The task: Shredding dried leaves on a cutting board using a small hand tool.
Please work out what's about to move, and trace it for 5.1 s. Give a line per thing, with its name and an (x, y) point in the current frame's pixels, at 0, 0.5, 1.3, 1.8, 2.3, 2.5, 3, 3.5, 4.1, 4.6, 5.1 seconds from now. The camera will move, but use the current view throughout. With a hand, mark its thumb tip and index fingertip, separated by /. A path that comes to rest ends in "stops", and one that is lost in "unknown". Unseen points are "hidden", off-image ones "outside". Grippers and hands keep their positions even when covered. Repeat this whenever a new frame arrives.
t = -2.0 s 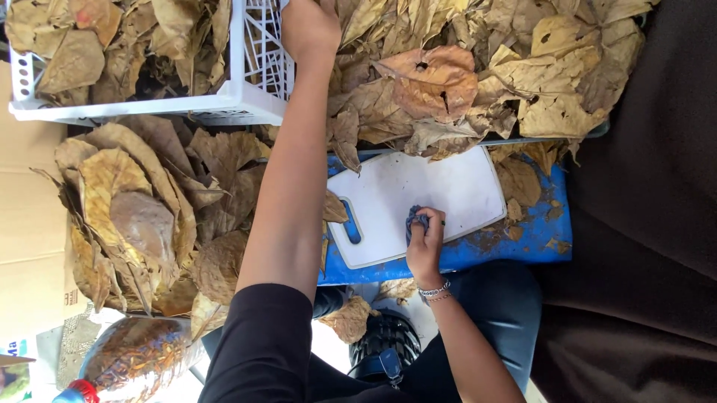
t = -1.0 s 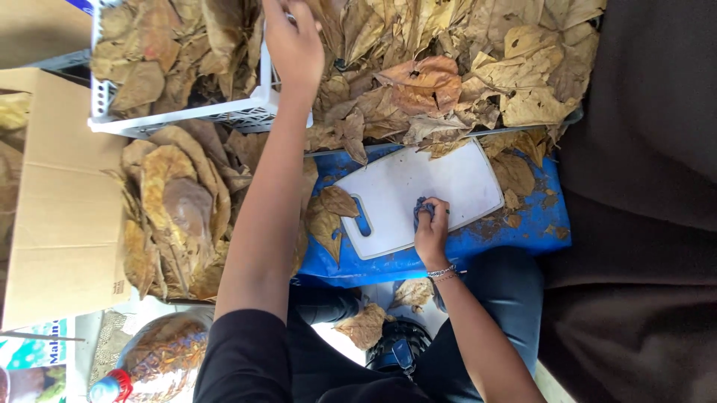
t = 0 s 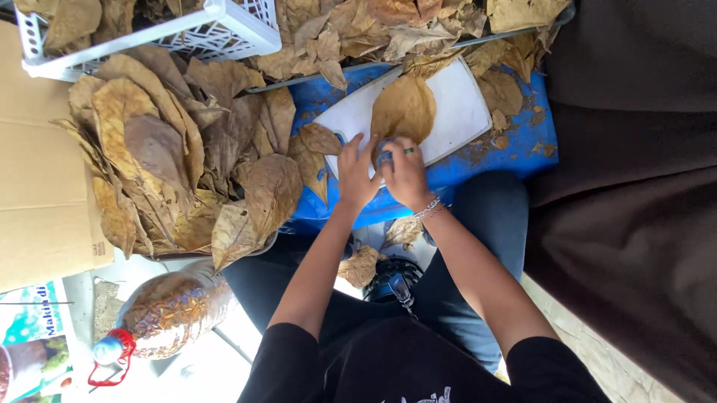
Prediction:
small blue cloth: (383, 156) (383, 148) (403, 129) (387, 143) (382, 151) (407, 118) (393, 133) (414, 120) (362, 156) (386, 136) (401, 127)
large golden-tan dried leaf: (403, 111) (414, 123) (408, 117) (407, 117) (414, 120) (405, 117) (411, 123) (409, 143) (420, 125) (429, 129) (427, 126)
left hand: (382, 162)/(375, 134) (383, 168)/(377, 156) (385, 168)/(391, 150) (388, 168)/(383, 153) (389, 169)/(382, 160) (390, 168)/(390, 149) (390, 172)/(391, 158) (388, 169)/(386, 157) (376, 159)/(367, 167) (383, 163)/(375, 168) (385, 157)/(374, 168)
right hand: (385, 159)/(383, 148) (384, 156)/(380, 144) (404, 139)/(407, 128) (391, 150)/(389, 138) (384, 161)/(382, 146) (407, 125)/(410, 119) (393, 145)/(393, 127) (410, 127)/(411, 117) (365, 167)/(360, 155) (383, 149)/(383, 138) (399, 131)/(403, 130)

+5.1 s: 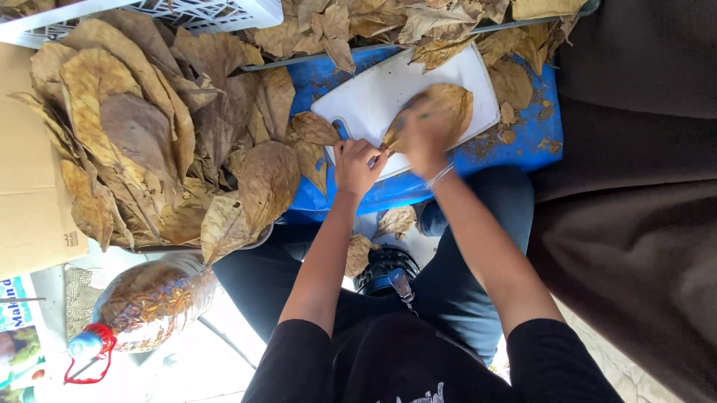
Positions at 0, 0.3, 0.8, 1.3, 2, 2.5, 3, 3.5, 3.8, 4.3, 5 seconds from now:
small blue cloth: (406, 116) (437, 99) (391, 125) (384, 136) (430, 94) (444, 94) (400, 134) (495, 94) (501, 111) (500, 111) (373, 137)
large golden-tan dried leaf: (434, 116) (423, 121) (446, 129) (440, 125) (431, 129) (431, 133) (435, 117) (433, 125) (434, 114) (415, 108) (401, 102)
left hand: (388, 148)/(377, 159) (387, 149)/(375, 159) (389, 148)/(378, 153) (387, 147)/(376, 152) (388, 147)/(379, 150) (388, 146)/(378, 150) (386, 149)/(376, 153) (387, 149)/(378, 153) (381, 141)/(378, 152) (376, 148)/(384, 157) (366, 152)/(366, 160)
right hand: (403, 120)/(407, 119) (446, 95)/(455, 81) (394, 138)/(389, 125) (385, 145)/(383, 136) (428, 109)/(427, 98) (448, 104)/(455, 82) (399, 146)/(398, 132) (495, 96)/(499, 81) (507, 104)/(506, 96) (519, 100)/(514, 95) (376, 150)/(375, 141)

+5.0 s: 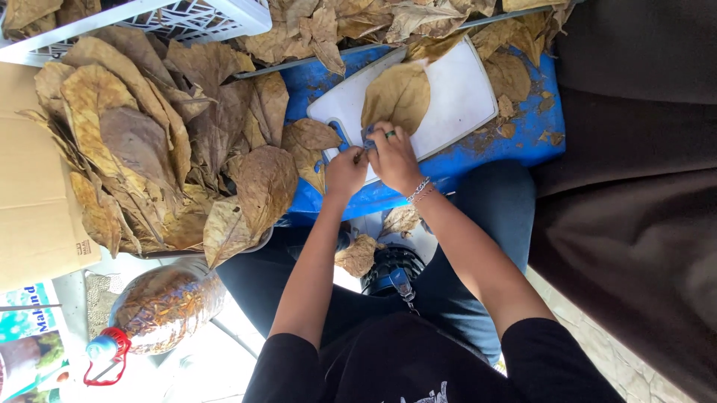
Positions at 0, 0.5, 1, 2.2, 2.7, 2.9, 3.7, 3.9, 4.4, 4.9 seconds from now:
small blue cloth: (369, 137) (421, 103) (429, 101) (424, 104) (414, 85) (365, 137) (388, 118) (420, 89) (433, 98) (426, 104)
large golden-tan dried leaf: (397, 101) (392, 114) (402, 126) (397, 116) (401, 127) (417, 123) (416, 123) (404, 127) stops
right hand: (372, 149)/(370, 141) (419, 109)/(424, 96) (425, 110)/(433, 97) (424, 109)/(443, 93) (418, 98)/(407, 91) (380, 140)/(370, 128) (401, 132)/(385, 121) (425, 105)/(416, 86) (436, 117)/(430, 96) (432, 123)/(423, 102)

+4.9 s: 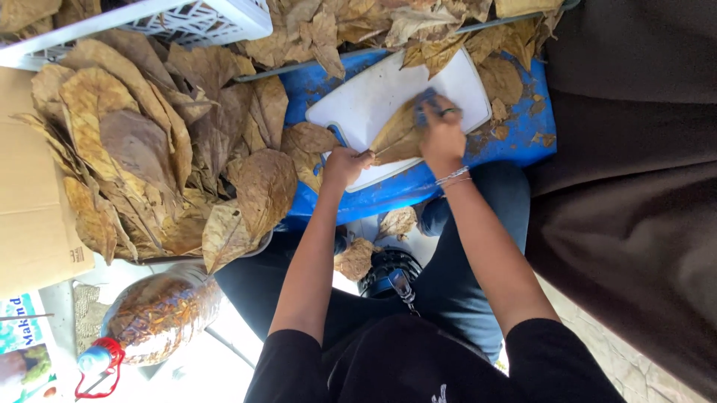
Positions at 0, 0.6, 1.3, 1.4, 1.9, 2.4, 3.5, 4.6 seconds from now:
small blue cloth: (425, 107) (434, 98) (440, 94) (433, 96) (421, 106) (417, 108) (406, 104) (391, 102)
large golden-tan dried leaf: (406, 131) (409, 127) (343, 130) (315, 145) (117, 124) (40, 76) (38, 98) (38, 98)
left hand: (370, 158)/(365, 168) (372, 158)/(367, 167) (325, 182)/(343, 200) (312, 202)/(317, 192) (44, 222)/(49, 206) (75, 148)/(53, 135) outside outside
right hand: (431, 126)/(422, 105) (441, 114)/(432, 90) (441, 110)/(445, 83) (436, 112)/(437, 86) (422, 124)/(423, 100) (418, 126)/(418, 101) (410, 122)/(405, 98) (397, 122)/(391, 96)

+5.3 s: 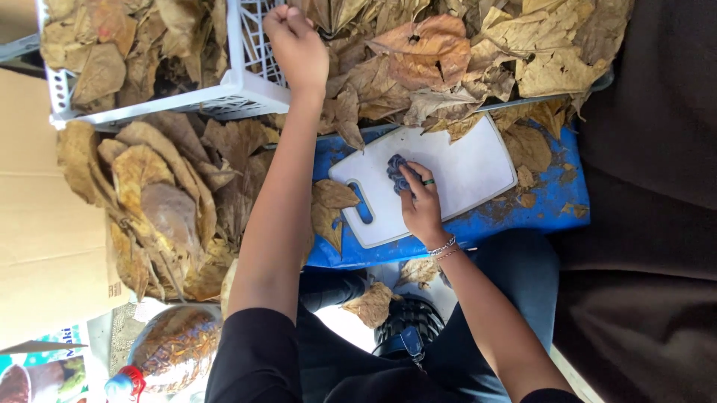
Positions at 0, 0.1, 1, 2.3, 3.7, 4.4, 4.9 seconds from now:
small blue cloth: (399, 171) (401, 174) (380, 214) (421, 193) (395, 199) (425, 184) (428, 189)
left hand: (292, 13)/(292, 12) (297, 18)/(295, 12) (370, 220)/(371, 217) (377, 215)/(372, 229) stops
right hand: (404, 191)/(398, 168) (407, 191)/(401, 169) (380, 229)/(378, 207) (426, 207)/(424, 186) (396, 213)/(393, 191) (421, 196)/(421, 174) (426, 198)/(429, 179)

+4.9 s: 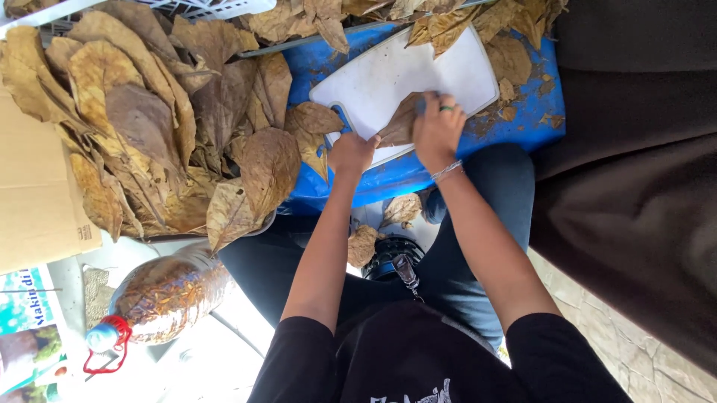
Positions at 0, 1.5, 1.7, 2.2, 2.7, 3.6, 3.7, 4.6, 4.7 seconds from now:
small blue cloth: (423, 104) (462, 118) (464, 116) (444, 112) (400, 116) (387, 125) (406, 105) (395, 108) (412, 88)
small brown dried leaf: (404, 121) (416, 127) (416, 122) (407, 104) (408, 103) (414, 102) (408, 104) (411, 105) (401, 111)
left hand: (374, 137)/(362, 154) (371, 134)/(367, 141) (377, 131)/(373, 131) (388, 142)/(382, 141) (383, 144)/(384, 137) (384, 143)/(380, 146) (385, 142)/(382, 145) (387, 144)/(387, 131) (388, 143)/(388, 131)
right hand: (421, 115)/(425, 93) (466, 114)/(467, 107) (466, 111)/(465, 106) (442, 114)/(442, 104) (402, 125)/(395, 109) (391, 138)/(385, 120) (410, 113)/(407, 95) (391, 94)/(395, 91) (414, 97)/(410, 81)

